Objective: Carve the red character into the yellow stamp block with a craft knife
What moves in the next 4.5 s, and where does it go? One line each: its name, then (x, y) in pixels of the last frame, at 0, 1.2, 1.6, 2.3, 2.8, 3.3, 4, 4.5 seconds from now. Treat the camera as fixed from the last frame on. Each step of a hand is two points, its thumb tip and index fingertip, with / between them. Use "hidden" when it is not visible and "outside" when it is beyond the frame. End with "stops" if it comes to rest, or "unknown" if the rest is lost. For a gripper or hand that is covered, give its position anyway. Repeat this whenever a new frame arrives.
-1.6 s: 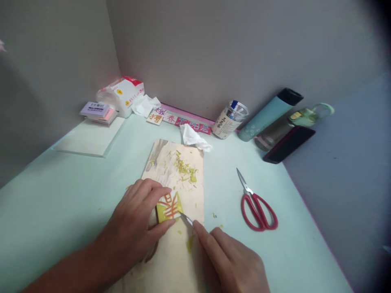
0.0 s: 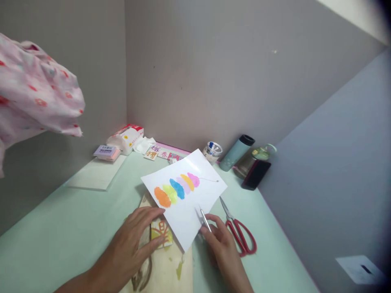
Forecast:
white paper with colorful drawing: (184, 194) (176, 256) (186, 230) (193, 222) (201, 212) (201, 213) (198, 211) (188, 195)
silver craft knife: (206, 221) (227, 218) (242, 216) (252, 216) (259, 217) (263, 220) (260, 217) (244, 228)
left hand: (157, 231)/(163, 212) (134, 236)/(151, 210) (149, 219)/(159, 199) (154, 234)/(158, 201) (154, 246)/(163, 210) (152, 237)/(159, 210) (148, 232)/(155, 208) (142, 222)/(148, 198)
right hand: (201, 224)/(202, 220) (216, 226)/(214, 229) (226, 215)/(220, 213) unknown

